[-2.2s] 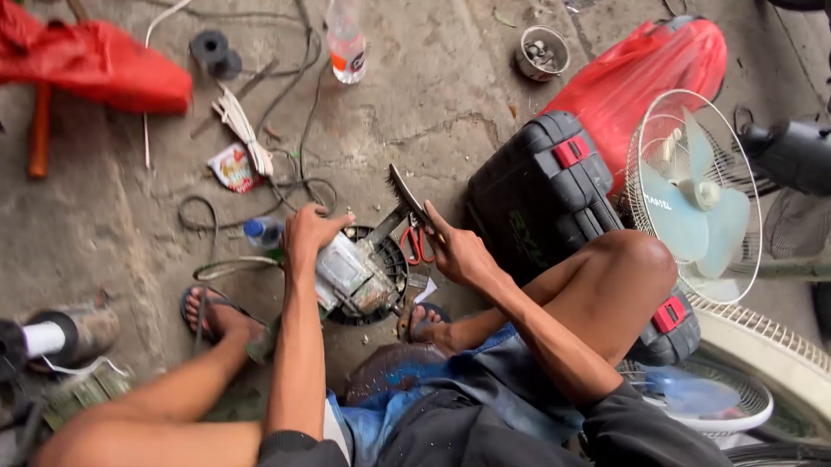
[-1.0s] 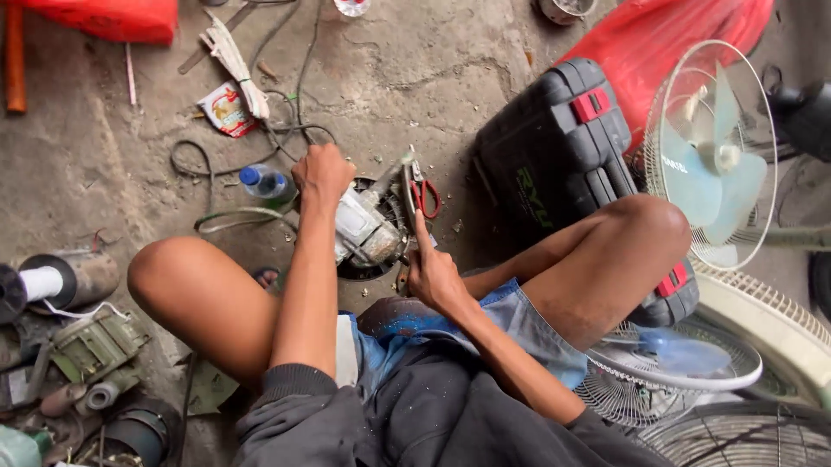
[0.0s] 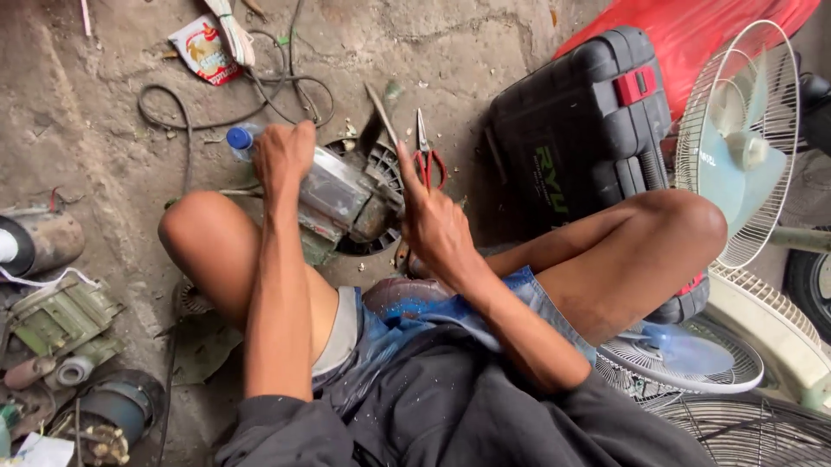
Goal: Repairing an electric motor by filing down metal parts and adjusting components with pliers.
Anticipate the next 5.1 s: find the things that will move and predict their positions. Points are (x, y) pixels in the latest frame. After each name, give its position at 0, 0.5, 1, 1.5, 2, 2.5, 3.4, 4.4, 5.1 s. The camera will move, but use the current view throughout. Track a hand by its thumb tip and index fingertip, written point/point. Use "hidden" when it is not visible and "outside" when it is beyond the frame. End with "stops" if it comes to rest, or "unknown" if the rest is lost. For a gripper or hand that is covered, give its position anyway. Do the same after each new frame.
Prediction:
wire brush: (392, 134) (400, 103) (382, 185) (395, 140) (405, 84) (399, 92) (382, 172) (393, 119) (377, 176)
left hand: (306, 130)/(303, 143) (313, 133)/(310, 148) (308, 136)/(307, 150) (310, 141)/(317, 152) (306, 128)/(311, 160) (305, 136)/(310, 151) (306, 127)/(306, 154) (300, 130)/(289, 150) (298, 117)/(288, 136)
right hand: (411, 209)/(401, 146) (413, 169)/(407, 116) (406, 249)/(388, 197) (411, 207)/(401, 152) (416, 159)/(416, 95) (408, 161)/(404, 104) (411, 235)/(393, 179) (414, 182)/(405, 125) (401, 242)/(390, 190)

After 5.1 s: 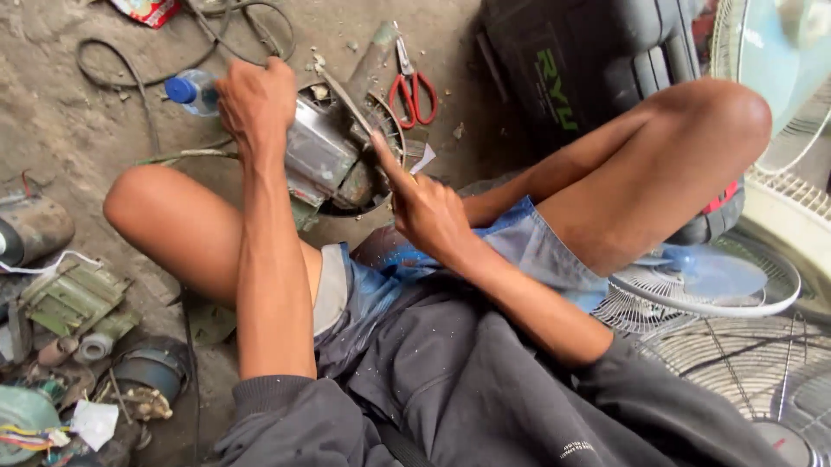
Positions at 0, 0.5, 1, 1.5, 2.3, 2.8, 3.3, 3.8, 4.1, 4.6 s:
wire brush: (364, 123) (362, 111) (382, 79) (375, 4) (372, 24) (369, 18) (360, 100) (358, 127) (363, 110) (358, 119)
silver electric motor with metal bracket: (326, 153) (328, 158) (348, 163) (350, 165) (343, 164) (338, 162) (327, 159) stops
left hand: (269, 62)/(265, 85) (267, 67)/(260, 91) (302, 88)/(302, 109) (278, 95)/(277, 106) (270, 92)/(277, 107) (262, 84)/(273, 99) (258, 70)/(263, 93) (271, 74)/(277, 102) (268, 77)/(281, 96) (269, 70)/(281, 109)
right hand: (402, 194)/(379, 139) (408, 183)/(377, 121) (413, 155)/(394, 90) (399, 93)/(385, 16) (403, 106)/(382, 37) (392, 103)/(378, 28) (403, 175)/(377, 114) (416, 191)/(377, 124) (402, 180)/(375, 124) (402, 191)/(377, 133)

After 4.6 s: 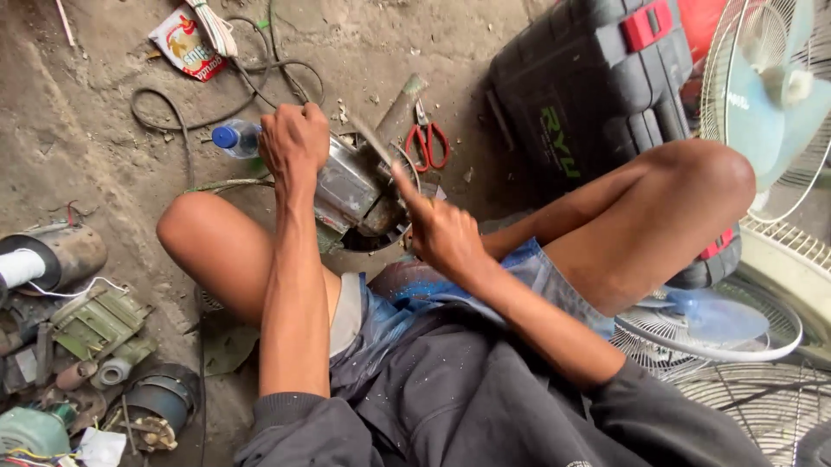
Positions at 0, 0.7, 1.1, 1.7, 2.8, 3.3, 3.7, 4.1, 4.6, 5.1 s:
wire brush: (383, 153) (433, 73) (426, 62) (398, 152) (411, 74) (401, 145) (394, 154) (398, 145) (391, 150) (428, 82)
left hand: (305, 108)/(313, 142) (309, 114)/(314, 147) (314, 105)/(323, 125) (320, 114)/(331, 132) (312, 108)/(324, 125) (314, 111)/(319, 130) (313, 114)/(322, 131) (315, 117)/(324, 130) (313, 110)/(321, 144) (320, 113)/(328, 144)
right hand: (420, 219)/(400, 166) (456, 151)/(448, 84) (435, 149)/(426, 92) (434, 220)/(409, 168) (428, 150)/(413, 89) (435, 212)/(414, 156) (428, 218)/(407, 166) (433, 213)/(413, 159) (430, 215)/(409, 160) (455, 158)/(441, 94)

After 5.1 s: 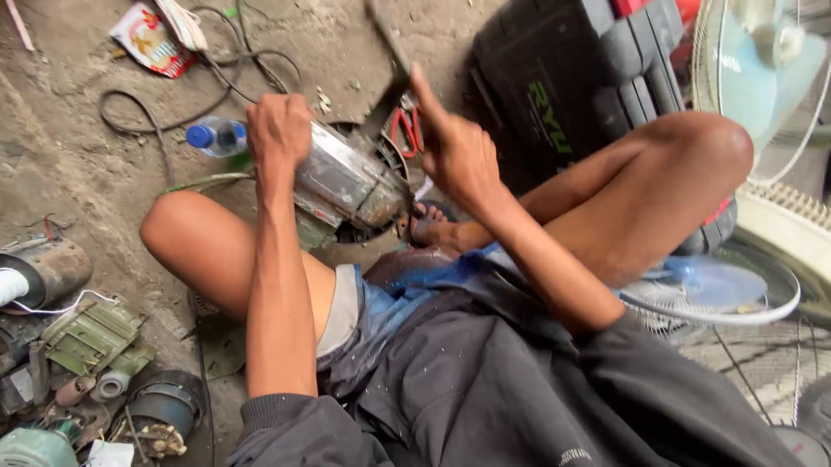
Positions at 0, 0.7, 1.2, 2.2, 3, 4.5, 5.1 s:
wire brush: (403, 61) (540, 49) (501, 56) (461, 83) stops
red-handled scissors: (406, 126) (406, 126) (406, 126) (420, 130) (517, 87) (469, 89) (493, 83)
silver electric motor with metal bracket: (343, 179) (361, 182) (350, 175) (348, 180) (347, 186) (343, 171) (345, 169)
left hand: (294, 100)/(304, 133) (328, 97)/(334, 86) (389, 95)/(377, 83) (378, 89)/(382, 82) (378, 93)/(382, 77) (397, 108)/(382, 99) (397, 110)/(380, 96)
right hand: (435, 141)/(417, 74) (452, 114)/(448, 64) (447, 139)/(459, 90) (422, 139)/(416, 129) (523, 104)/(522, 71) (487, 103)/(478, 86) (456, 117)/(509, 71)

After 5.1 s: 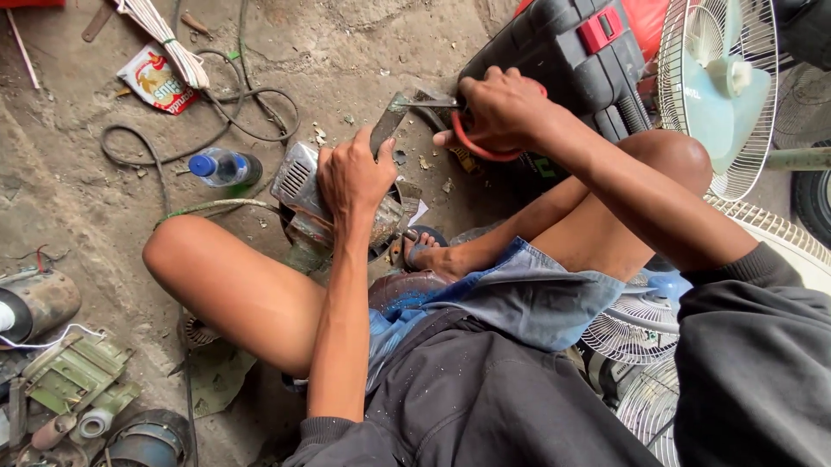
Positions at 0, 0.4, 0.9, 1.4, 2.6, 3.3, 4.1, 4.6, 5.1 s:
red-handled scissors: (470, 114) (442, 120) (452, 114) (457, 120) (463, 135) (457, 136) (456, 127) (433, 131) (437, 123)
right hand: (439, 146)/(483, 104) (406, 151)/(453, 121) (418, 122)/(466, 116) (428, 131)/(467, 118) (436, 137)/(446, 160) (437, 140)/(460, 159) (447, 128)/(458, 119) (424, 132)/(426, 121) (422, 119)/(430, 92)

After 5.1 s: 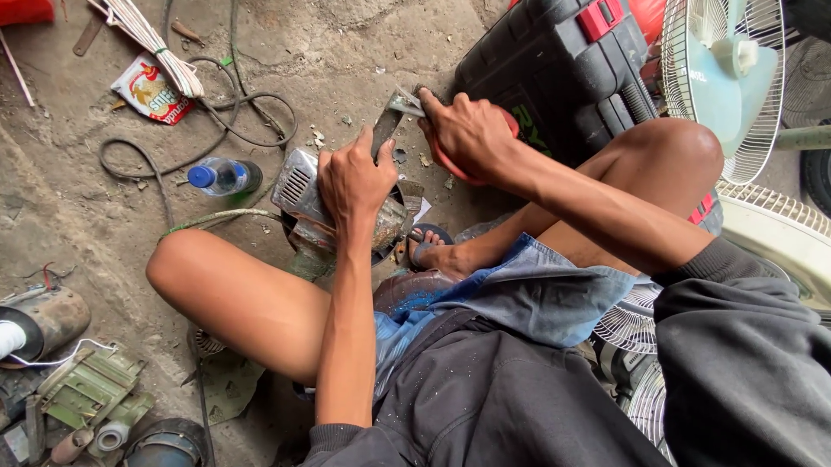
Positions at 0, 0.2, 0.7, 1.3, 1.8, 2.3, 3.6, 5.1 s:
red-handled scissors: (439, 122) (437, 122) (447, 105) (451, 119) (429, 114) (451, 143) (448, 132) (449, 157)
left hand: (384, 143)/(366, 127) (384, 145)/(370, 128) (383, 142)/(371, 131) (383, 141)/(365, 124) (384, 139)/(362, 124) (390, 149)/(372, 131) (387, 151)/(370, 129) (410, 118)/(401, 112)
right hand: (421, 114)/(428, 85) (420, 114)/(428, 80) (439, 107)/(430, 65) (435, 107)/(445, 89) (426, 122)/(429, 85) (435, 137)/(431, 99) (415, 194)/(448, 120) (438, 153)/(451, 164)

